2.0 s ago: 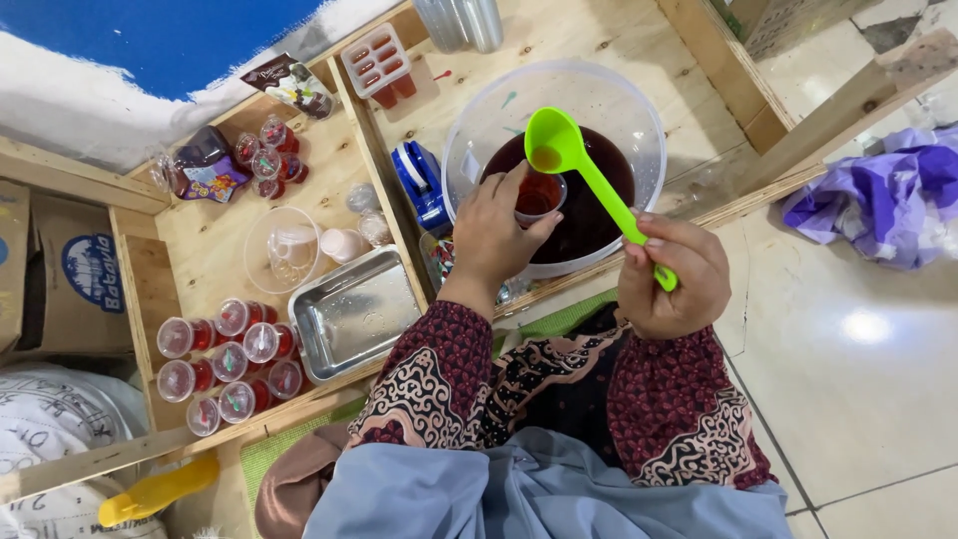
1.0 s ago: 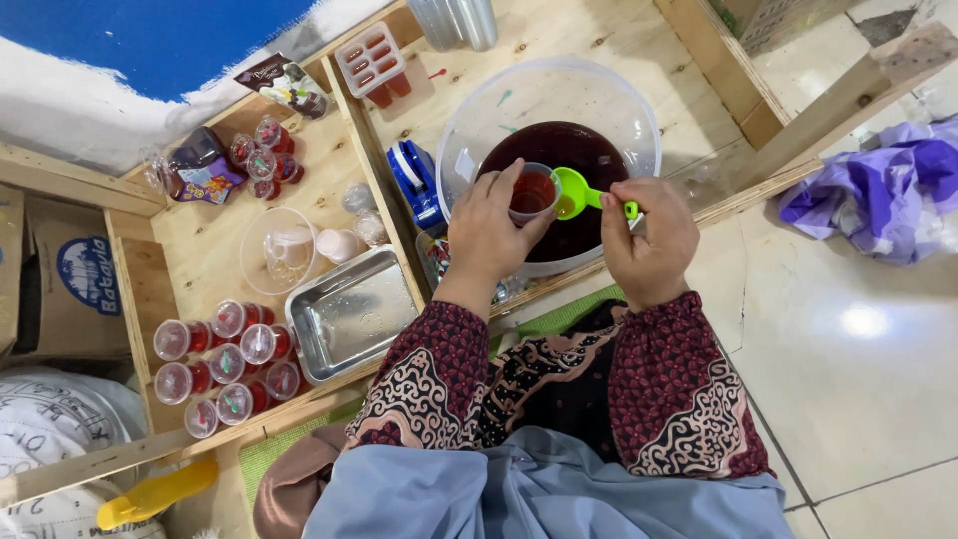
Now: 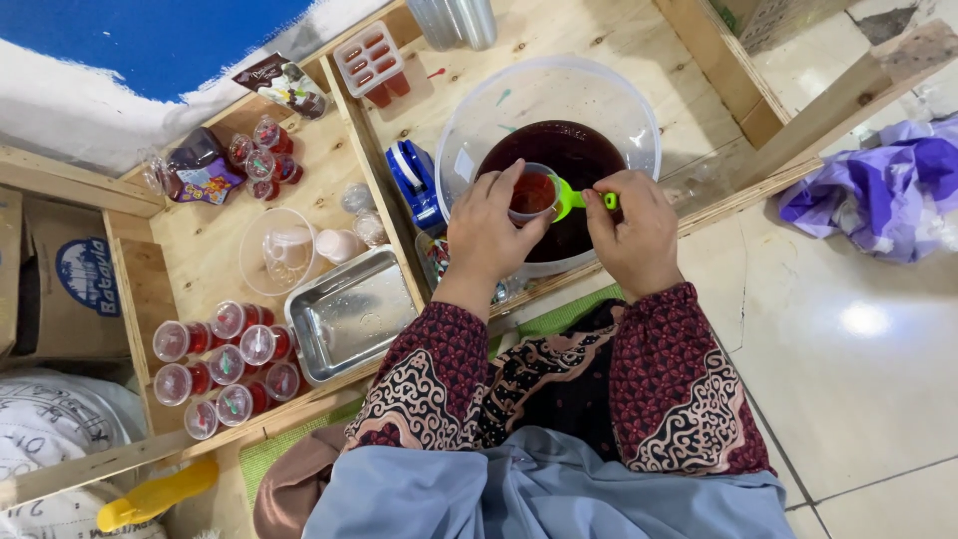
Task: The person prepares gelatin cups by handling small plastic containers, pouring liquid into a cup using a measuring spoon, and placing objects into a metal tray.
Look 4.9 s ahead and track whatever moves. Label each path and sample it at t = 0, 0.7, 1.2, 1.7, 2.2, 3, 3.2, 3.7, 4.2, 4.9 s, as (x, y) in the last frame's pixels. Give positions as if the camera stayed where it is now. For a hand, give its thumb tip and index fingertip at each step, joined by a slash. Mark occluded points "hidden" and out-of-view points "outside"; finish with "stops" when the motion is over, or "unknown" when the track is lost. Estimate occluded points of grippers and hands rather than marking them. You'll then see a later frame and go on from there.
green measuring spoon: (578, 199) (576, 203) (585, 186) (609, 170) (602, 174) (608, 166) (601, 167) (587, 189) (578, 198) (573, 210)
right hand: (588, 188)/(595, 189) (589, 189)/(596, 190) (612, 182)/(619, 188) (643, 194)/(659, 201) (647, 228)/(668, 232) (644, 216)/(662, 218) (628, 195)/(643, 199) (600, 185)/(608, 189) (590, 186)/(599, 188) (584, 188)/(594, 190)

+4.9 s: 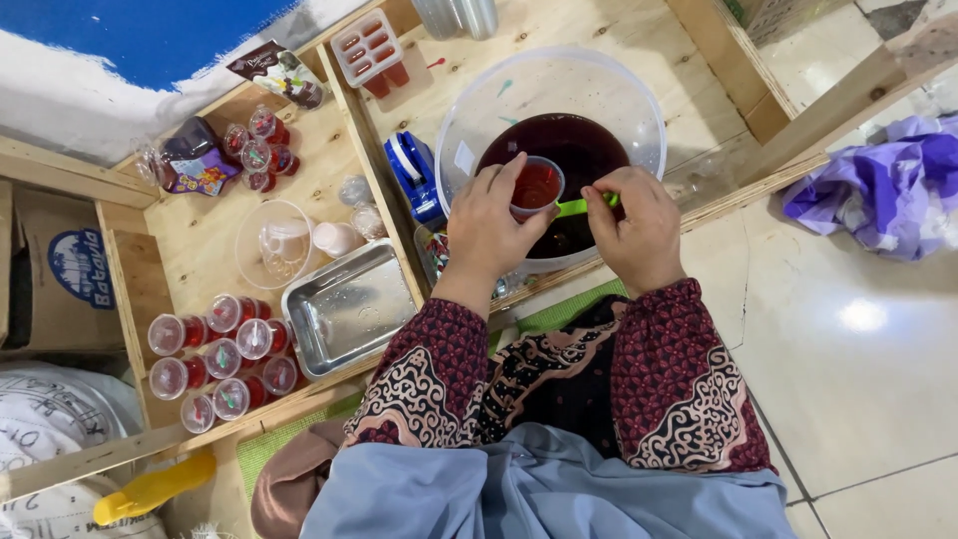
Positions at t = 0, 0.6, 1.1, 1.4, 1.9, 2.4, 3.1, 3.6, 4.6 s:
green measuring spoon: (573, 207) (572, 198) (575, 198) (569, 198) (565, 204) (566, 205) (572, 226) (577, 240) (577, 240)
small clear cup of red gelatin: (536, 186) (537, 186) (538, 186) (535, 185) (536, 186) (535, 190) (488, 225) (406, 371) (367, 364)
left hand: (553, 202)/(525, 150) (558, 204)/(525, 151) (559, 202)/(525, 151) (559, 200)/(519, 149) (560, 205)/(520, 148) (561, 205)/(518, 145) (522, 253)/(456, 171) (443, 385)/(374, 322) (384, 375)/(354, 336)
right hand: (585, 185)/(595, 187) (587, 184)/(594, 188) (592, 183)/(599, 187) (585, 190)/(592, 194) (574, 198)/(582, 196) (574, 196)/(570, 188) (535, 248)/(521, 242) (455, 392)/(443, 390) (408, 368)/(399, 358)

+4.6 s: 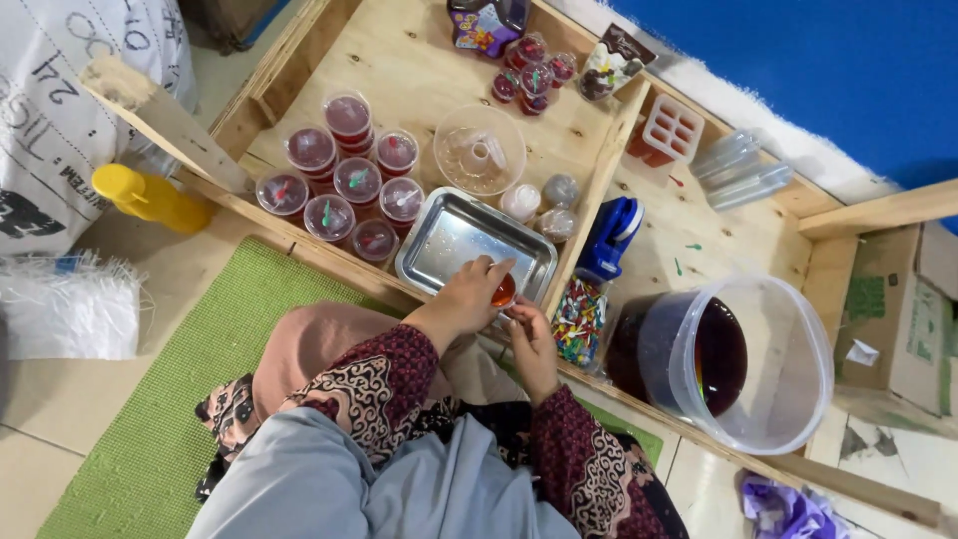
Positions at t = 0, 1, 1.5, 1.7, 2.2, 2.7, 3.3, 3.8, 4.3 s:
small clear cup of red gelatin: (501, 289) (471, 249) (470, 249) (469, 250) (467, 250) (467, 250) (467, 250) (465, 250) (480, 262)
small clear plastic lid: hidden hidden hidden hidden (493, 203) (491, 243) (483, 262) (468, 253) (482, 263)
left hand: (497, 307)/(510, 259) (481, 261)/(474, 224) (482, 242)/(472, 213) (482, 238)/(472, 212) (471, 214)/(467, 192) (481, 228)/(488, 223) (459, 205)/(465, 188) (459, 212)/(468, 199) (464, 257)/(465, 246)
right hand: (513, 321)/(512, 307) (491, 242)/(497, 236) (492, 161)/(491, 150) (495, 168)/(495, 157) (508, 217)/(518, 211) (506, 248)/(504, 250) (477, 283)/(491, 257) (464, 284)/(475, 234) (483, 292)/(484, 249)

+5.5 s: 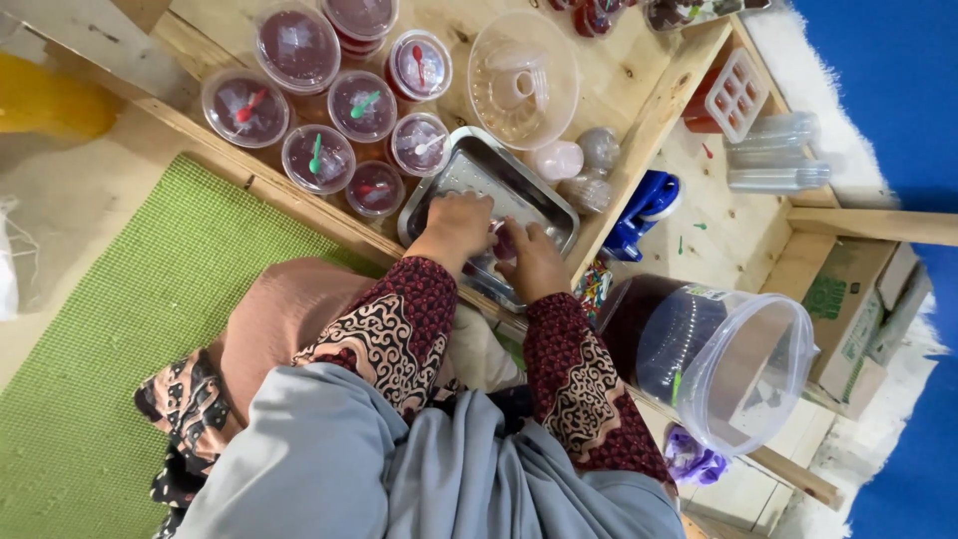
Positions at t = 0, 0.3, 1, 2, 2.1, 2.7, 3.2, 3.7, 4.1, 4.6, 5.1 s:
small clear cup of red gelatin: (503, 241) (496, 239) hidden (524, 249) (525, 249) (526, 253) (523, 252) (520, 254) (520, 251) (524, 256) (528, 255)
small clear plastic lid: (503, 238) (496, 236) hidden (523, 248) (524, 248) (525, 249) (522, 249) (519, 251) (519, 249) (523, 253) (527, 253)
left hand: (492, 230)/(482, 209) (489, 223)/(485, 207) (550, 269)/(545, 237) (513, 228)/(515, 206) (512, 241)/(512, 213) (505, 256)/(520, 236) (508, 247)/(522, 227) (505, 244)/(525, 226) (507, 242)/(525, 227) (511, 243)/(520, 236) (517, 235)/(515, 235)
right hand: (498, 271)/(509, 222) (478, 263)/(502, 207) (477, 252)/(494, 207) (536, 252)/(550, 230) (536, 259)/(548, 238) (511, 271)/(530, 247) (507, 265)/(535, 235) (504, 268)/(535, 235) (503, 269)/(537, 233) (510, 275)/(527, 230) (511, 272)/(533, 238)

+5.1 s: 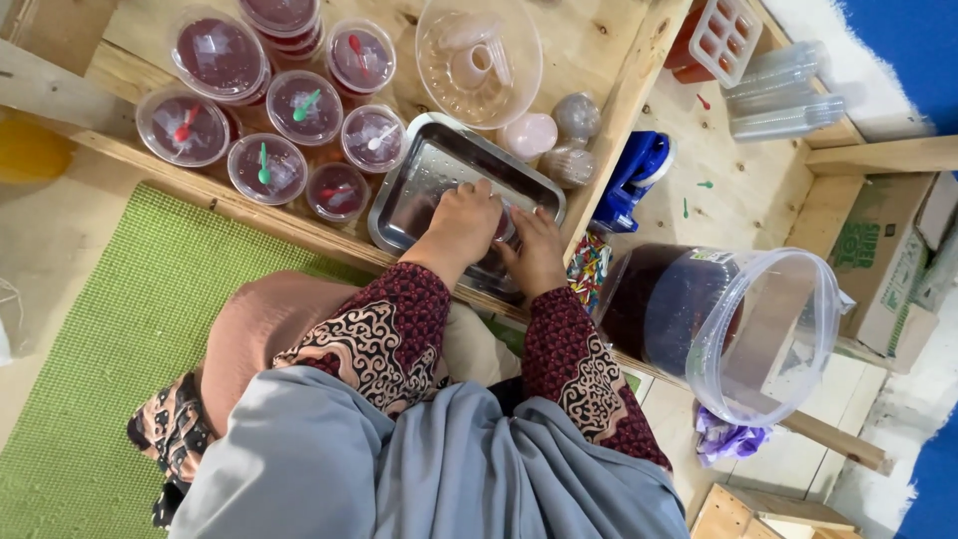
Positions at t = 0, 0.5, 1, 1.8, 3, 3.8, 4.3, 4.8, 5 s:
left hand: (489, 206)/(488, 206) (489, 211)/(489, 206) (483, 214)/(489, 207) (483, 243)/(479, 218) (470, 229)/(487, 211) (465, 218)/(479, 204) (474, 219)/(481, 214) stops
right hand: (493, 247)/(511, 210) (499, 246)/(505, 205) (502, 237)/(506, 212) (503, 244)/(497, 234) (479, 261)/(502, 218) (487, 255)/(512, 209) (479, 258)/(501, 208) (479, 255)/(496, 201) (475, 257)/(492, 199)

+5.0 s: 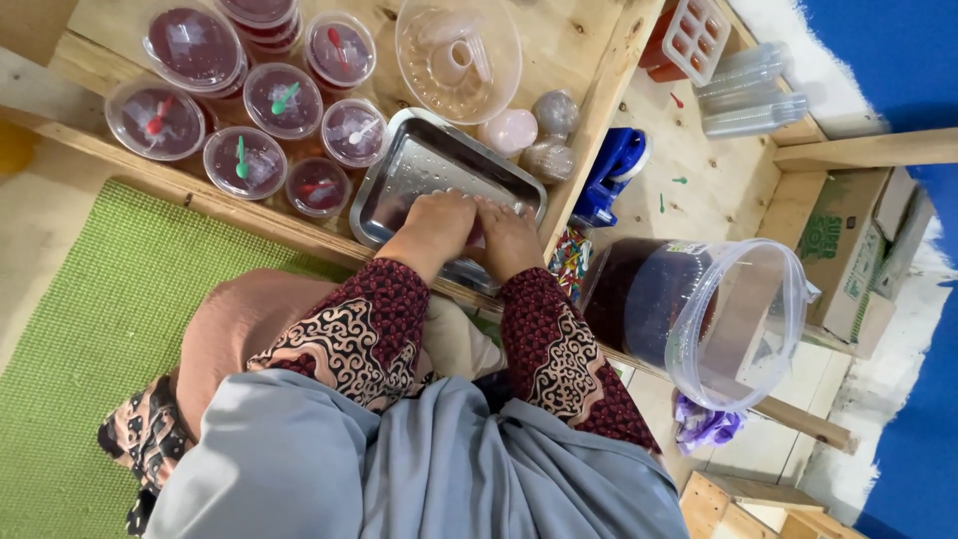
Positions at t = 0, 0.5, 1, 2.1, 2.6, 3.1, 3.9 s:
left hand: (462, 211)/(462, 210) (458, 215)/(470, 204) (459, 218)/(468, 207) (535, 340)/(544, 314) (536, 354)/(548, 327) (532, 355)/(551, 330) (541, 324)/(548, 301)
right hand: (461, 254)/(477, 196) (467, 253)/(483, 210) (468, 260)/(481, 208) (590, 325)/(592, 315) (567, 301)/(571, 303) (573, 307)/(572, 306) (597, 290)/(606, 271)

